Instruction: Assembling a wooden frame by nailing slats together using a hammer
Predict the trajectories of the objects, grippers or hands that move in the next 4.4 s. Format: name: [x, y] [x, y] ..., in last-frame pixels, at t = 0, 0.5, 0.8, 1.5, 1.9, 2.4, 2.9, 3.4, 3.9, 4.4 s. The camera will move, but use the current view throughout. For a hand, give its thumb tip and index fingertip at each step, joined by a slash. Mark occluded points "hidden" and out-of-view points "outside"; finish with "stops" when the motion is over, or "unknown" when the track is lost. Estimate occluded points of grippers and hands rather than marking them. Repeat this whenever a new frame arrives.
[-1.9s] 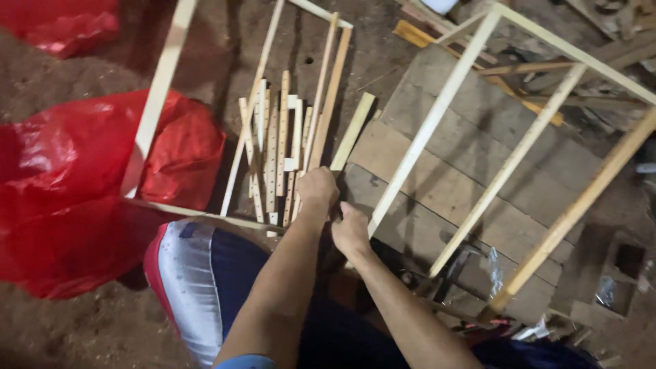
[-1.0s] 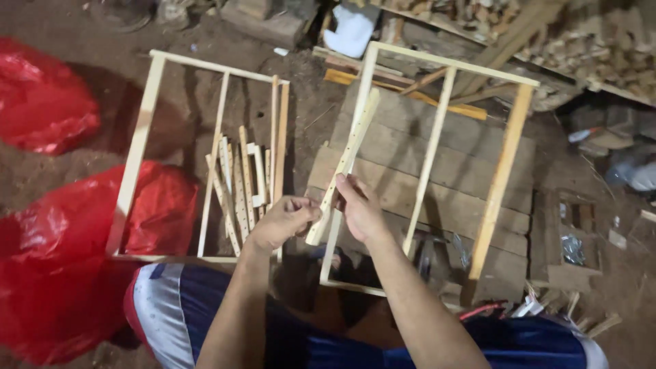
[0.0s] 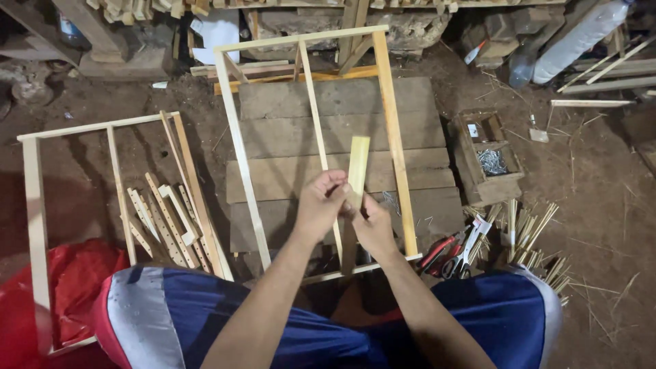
wooden frame with center rail, orange side rail and legs: [320, 152] [319, 153] [312, 117] [298, 77] [299, 85] [295, 81] [299, 91] [286, 89] [284, 89] [286, 95]
pale yellow wooden slat: [356, 190] [378, 219] [377, 229] [401, 177] [402, 202] [391, 209] [395, 201] [388, 206] [390, 208] [390, 211]
left hand: [347, 188]/[344, 176] [340, 226]/[337, 236] [340, 181]/[328, 184] [368, 125]/[345, 115] [319, 147]/[311, 156] [309, 149]/[302, 151] [394, 188]/[385, 198] [392, 214]/[386, 199] [390, 201]/[377, 193] [386, 199]/[391, 171]
right hand: [346, 208]/[350, 189] [383, 198]/[371, 206] [382, 215]/[367, 224] [401, 182]/[390, 175] [406, 197]/[398, 186] [393, 203]/[386, 191] [386, 202]/[383, 197] [383, 220]/[387, 221] [377, 214]/[374, 207] [378, 216]/[375, 210]

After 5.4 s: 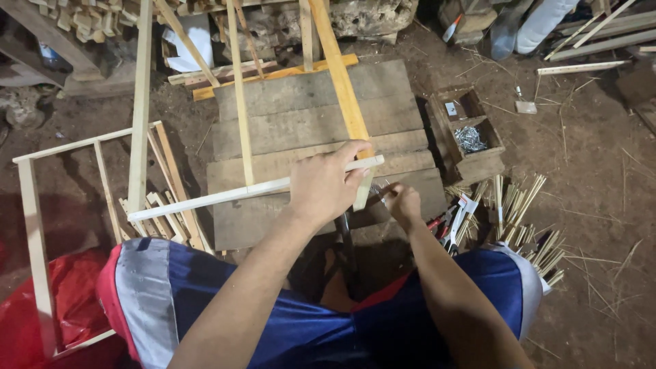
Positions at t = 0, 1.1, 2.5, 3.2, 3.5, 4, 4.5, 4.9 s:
dark metal hammer: [345, 234] [349, 240] [414, 181] [396, 173] [410, 176] [412, 175] [415, 177] [437, 177]
left hand: [360, 175]/[366, 151] [367, 165]/[372, 162] [364, 165]/[370, 163] [363, 166]/[368, 165] [364, 166]/[370, 164] [368, 169]/[369, 164] [366, 168]/[369, 165] [371, 180]/[364, 158]
right hand: [387, 195]/[386, 195] [347, 229]/[357, 233] [394, 184]/[388, 196] [372, 180]/[377, 179] [402, 178]/[403, 160] [420, 211]/[419, 164] [425, 216]/[423, 165] [443, 200]/[451, 149]

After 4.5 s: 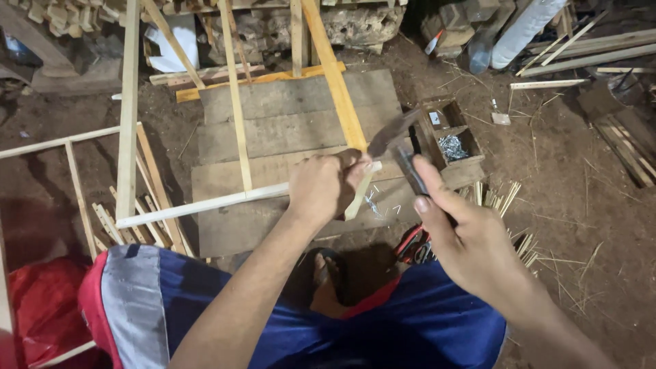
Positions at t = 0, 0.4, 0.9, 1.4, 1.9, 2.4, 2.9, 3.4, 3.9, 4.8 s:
dark metal hammer: [412, 172] [432, 174] [418, 202] [414, 168] [403, 173] [395, 179] [412, 162] [371, 207] [363, 218] [363, 218]
left hand: [360, 164]/[363, 162] [365, 177]/[357, 155] [357, 177]/[358, 154] [351, 174]/[350, 151] [344, 175]/[348, 152] [343, 172]/[344, 149] [352, 173]/[354, 143] [354, 171]/[353, 140] [353, 174]/[355, 141] [359, 174]/[365, 171]
right hand: [421, 210]/[418, 161] [437, 195]/[444, 147] [422, 204]/[419, 179] [418, 205]/[416, 156] [413, 206]/[406, 162] [410, 206]/[406, 163] [417, 178]/[419, 147] [362, 186]/[360, 187] [377, 202]/[379, 203] [371, 174]/[383, 165]

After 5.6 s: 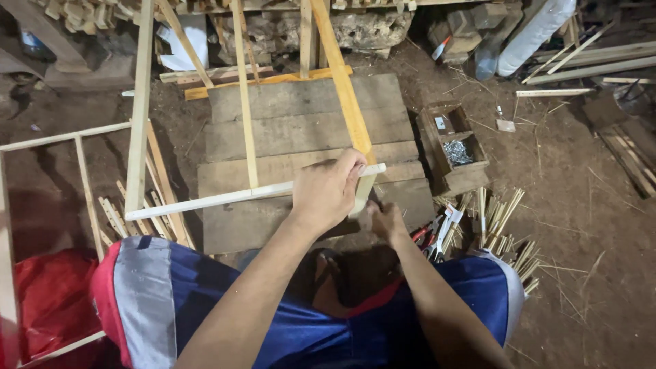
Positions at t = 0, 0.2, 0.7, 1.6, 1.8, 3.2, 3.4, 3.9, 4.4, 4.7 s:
wooden frame with center rail, orange side rail and legs: [244, 87] [242, 84] [245, 89] [240, 81] [239, 82] [221, 99] stops
dark metal hammer: [377, 205] [403, 174] [402, 182] [438, 168] [396, 172] [355, 222] stops
left hand: [358, 171]/[359, 168] [358, 172]/[359, 167] [352, 173]/[355, 169] [361, 177]/[352, 145] [360, 179]/[351, 145] [151, 228]/[175, 210] [218, 223]/[233, 225] [178, 251]/[179, 253] [141, 283]/[133, 292] [139, 297]/[128, 301]
right hand: [368, 208]/[370, 216] [394, 192]/[396, 202] [425, 218]/[417, 166] [438, 203]/[432, 164] [417, 205]/[407, 172] [349, 230]/[371, 220] [315, 243]/[327, 235] [212, 273]/[218, 268] [186, 290]/[177, 278] [199, 287]/[198, 282]

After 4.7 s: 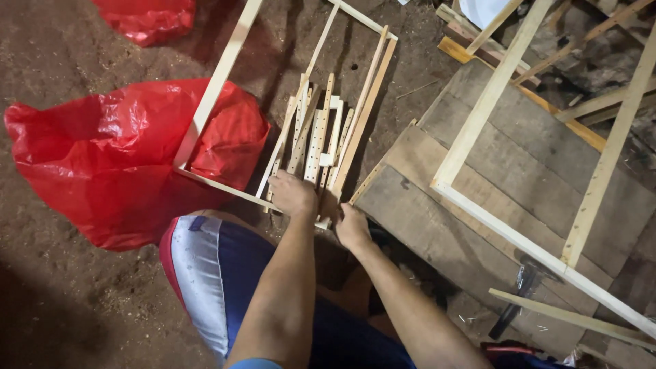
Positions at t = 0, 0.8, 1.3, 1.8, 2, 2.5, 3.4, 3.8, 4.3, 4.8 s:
wooden frame with center rail, orange side rail and legs: [620, 123] [620, 123] [620, 123] [620, 123] [620, 123] [620, 123] [620, 123] [620, 123] [620, 123] [639, 133]
pale flat wooden slat: hidden hidden hidden hidden hidden hidden [378, 178] [444, 227] [491, 224] [500, 221]
thin brown slat with drilled holes: [372, 174] [372, 174] [374, 172] [373, 177] [371, 177] [383, 164] [392, 165] stops
left hand: [296, 183]/[286, 179] [334, 176]/[322, 179] [349, 185]/[343, 185] [355, 187]/[347, 181] [356, 185]/[348, 181] [356, 186]/[347, 180] [356, 172]/[347, 171] [422, 180]/[426, 189] [455, 211]/[443, 218] [518, 247]/[522, 200]
right hand: [337, 217]/[336, 210] [333, 214]/[333, 209] [324, 223]/[335, 217] [326, 220]/[342, 198] [321, 225]/[335, 205] [330, 227]/[340, 227] [383, 218]/[371, 218] [467, 252]/[445, 244] [519, 241]/[507, 231] [481, 241]/[478, 232]

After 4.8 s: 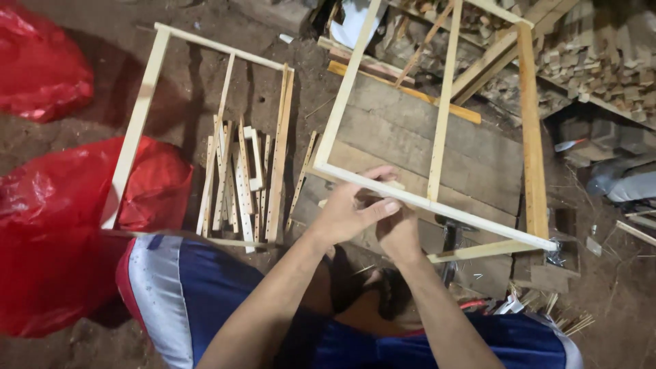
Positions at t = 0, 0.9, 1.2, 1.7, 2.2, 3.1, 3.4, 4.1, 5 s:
wooden frame with center rail, orange side rail and legs: [445, 97] [447, 102] [463, 107] [498, 120] [504, 119] [524, 112] [530, 124] [524, 129] [531, 135]
pale flat wooden slat: [385, 191] hidden hidden hidden hidden [390, 207] [390, 209] [391, 205] [382, 210]
left hand: [398, 205]/[391, 168] [402, 207]/[395, 190] [416, 219]/[410, 209] [460, 237]/[452, 223] [472, 227]/[465, 220] [417, 210]/[414, 200] [417, 207]/[417, 201] [407, 204]/[412, 201] [443, 243]/[443, 237]
right hand: [383, 213]/[378, 207] [514, 184]/[533, 176] [539, 197]/[543, 184] [581, 200]/[593, 189] [581, 203]/[588, 190] [451, 211]/[449, 212] [424, 205]/[414, 203] [420, 203]/[415, 205] [449, 248]/[448, 263]

